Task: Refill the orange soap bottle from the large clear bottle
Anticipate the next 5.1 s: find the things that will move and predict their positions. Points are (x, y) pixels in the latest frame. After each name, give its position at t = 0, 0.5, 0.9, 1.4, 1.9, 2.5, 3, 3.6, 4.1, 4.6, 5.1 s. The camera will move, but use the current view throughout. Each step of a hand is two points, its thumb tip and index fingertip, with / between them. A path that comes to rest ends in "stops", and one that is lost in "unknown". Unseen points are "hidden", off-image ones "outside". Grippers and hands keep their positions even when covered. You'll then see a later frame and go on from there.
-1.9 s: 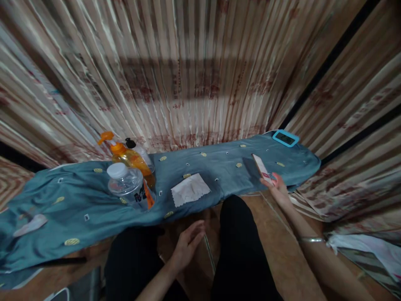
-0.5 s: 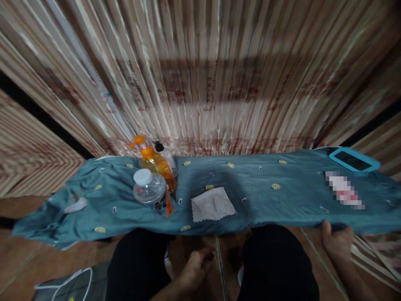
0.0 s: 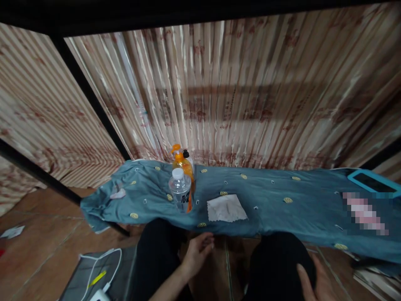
large clear plastic bottle: (181, 192) (181, 192) (182, 189) (190, 192) stops
white bottle cap: (178, 174) (178, 174) (180, 173) (189, 177) (183, 175) stops
left hand: (215, 245)/(214, 237) (186, 208)/(165, 193) (192, 196)/(176, 184) (198, 200)/(185, 186) stops
right hand: (301, 268)/(310, 255) (285, 260)/(297, 245) (281, 251)/(292, 239) (204, 193)/(207, 178) (177, 173)/(180, 168) (173, 178)/(174, 172) (178, 179)/(186, 170) (180, 178)/(186, 179) (182, 182)/(181, 177) (182, 181)/(188, 176) (185, 183)/(186, 177)

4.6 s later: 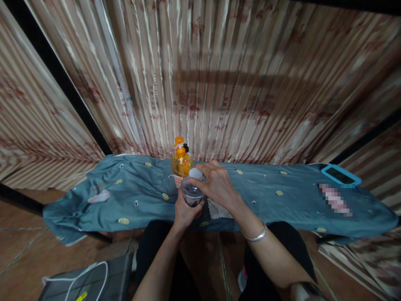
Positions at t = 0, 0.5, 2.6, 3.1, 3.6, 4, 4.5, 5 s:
right hand: (187, 179)/(193, 173) (190, 181)/(190, 174) (186, 179)/(188, 167) (188, 178)/(189, 170) (187, 177)/(188, 165) (189, 177)/(192, 170) unknown

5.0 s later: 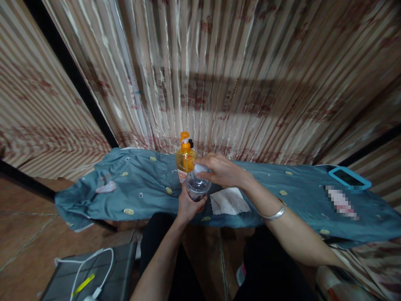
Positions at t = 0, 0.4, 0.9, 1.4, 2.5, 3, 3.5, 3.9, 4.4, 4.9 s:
white bottle cap: (201, 168) (199, 169) (199, 169) (198, 171) hidden (239, 180) (244, 192) (259, 197) (266, 201) (267, 200)

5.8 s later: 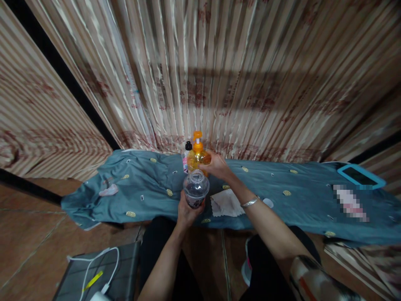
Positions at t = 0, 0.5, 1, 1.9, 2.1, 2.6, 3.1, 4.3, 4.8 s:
large clear plastic bottle: (196, 190) (195, 182) (193, 184) (196, 181) stops
orange soap bottle: (199, 161) (237, 173) (241, 178) (250, 179) (250, 180) (241, 183) (237, 183) hidden (231, 187)
orange pump dispenser with tube: (198, 141) (255, 150) (261, 158) (271, 159) (269, 160) (256, 164) (259, 165) (248, 163) (246, 162)
left hand: (203, 203)/(190, 188) (202, 195)/(190, 183) (198, 199)/(179, 182) (217, 204)/(223, 206) (214, 205)/(220, 208) (232, 205)/(221, 179) (238, 198)/(226, 180) unknown
right hand: (198, 162)/(202, 159) (241, 171)/(243, 165) (246, 176)/(247, 171) (254, 176)/(258, 171) (254, 177)/(258, 172) (245, 183)/(247, 174) (240, 173)/(243, 163) (235, 176)/(237, 165) (235, 176)/(237, 161)

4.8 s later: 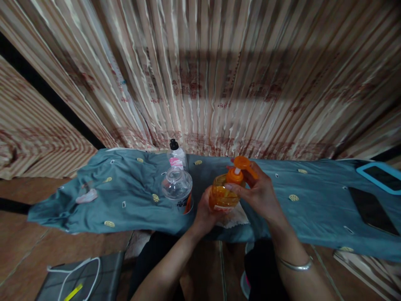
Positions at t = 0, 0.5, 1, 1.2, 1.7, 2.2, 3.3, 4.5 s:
orange pump dispenser with tube: (237, 171) (238, 172) (237, 171) (238, 170) (238, 170) (237, 170) (238, 171) (254, 163)
right hand: (226, 185)/(231, 164) (228, 185)/(231, 171) (230, 185)/(230, 174) (227, 187)/(232, 171) (229, 183)/(234, 172) (232, 183)/(233, 173) (228, 185)/(234, 166) (238, 177)/(239, 164)

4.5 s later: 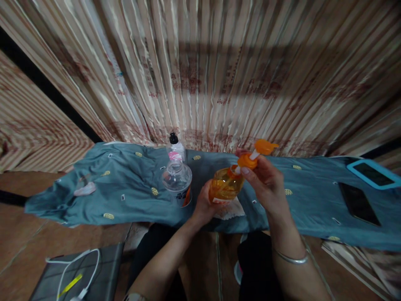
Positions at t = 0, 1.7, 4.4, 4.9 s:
orange pump dispenser with tube: (253, 156) hidden (262, 181) (262, 181)

